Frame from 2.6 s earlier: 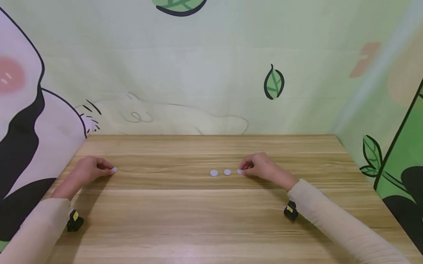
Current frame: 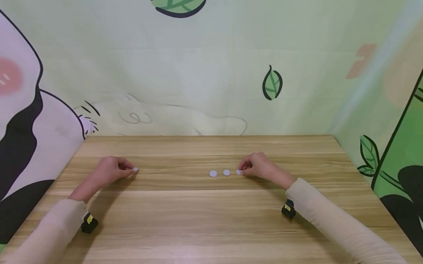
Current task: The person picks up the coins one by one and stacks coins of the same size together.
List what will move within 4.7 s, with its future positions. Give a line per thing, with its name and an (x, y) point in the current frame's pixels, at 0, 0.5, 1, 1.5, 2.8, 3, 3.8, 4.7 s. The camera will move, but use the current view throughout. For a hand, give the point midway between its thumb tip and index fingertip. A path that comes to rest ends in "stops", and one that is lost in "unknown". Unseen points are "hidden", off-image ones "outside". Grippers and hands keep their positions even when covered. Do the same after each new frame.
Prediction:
small silver coin: (135, 169) (140, 169) (143, 166) (151, 165) (165, 165) (167, 164) (182, 164) (200, 165)
left hand: (139, 168) (143, 167) (146, 165) (152, 164) (166, 164) (168, 163) (182, 163) (198, 164)

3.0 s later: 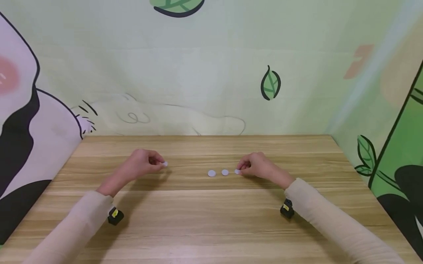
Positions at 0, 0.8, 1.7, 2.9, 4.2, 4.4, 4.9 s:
small silver coin: (165, 164) (181, 164) (199, 165) (219, 165) (236, 169) stops
left hand: (166, 163) (180, 163) (196, 164) (216, 164) (231, 168) stops

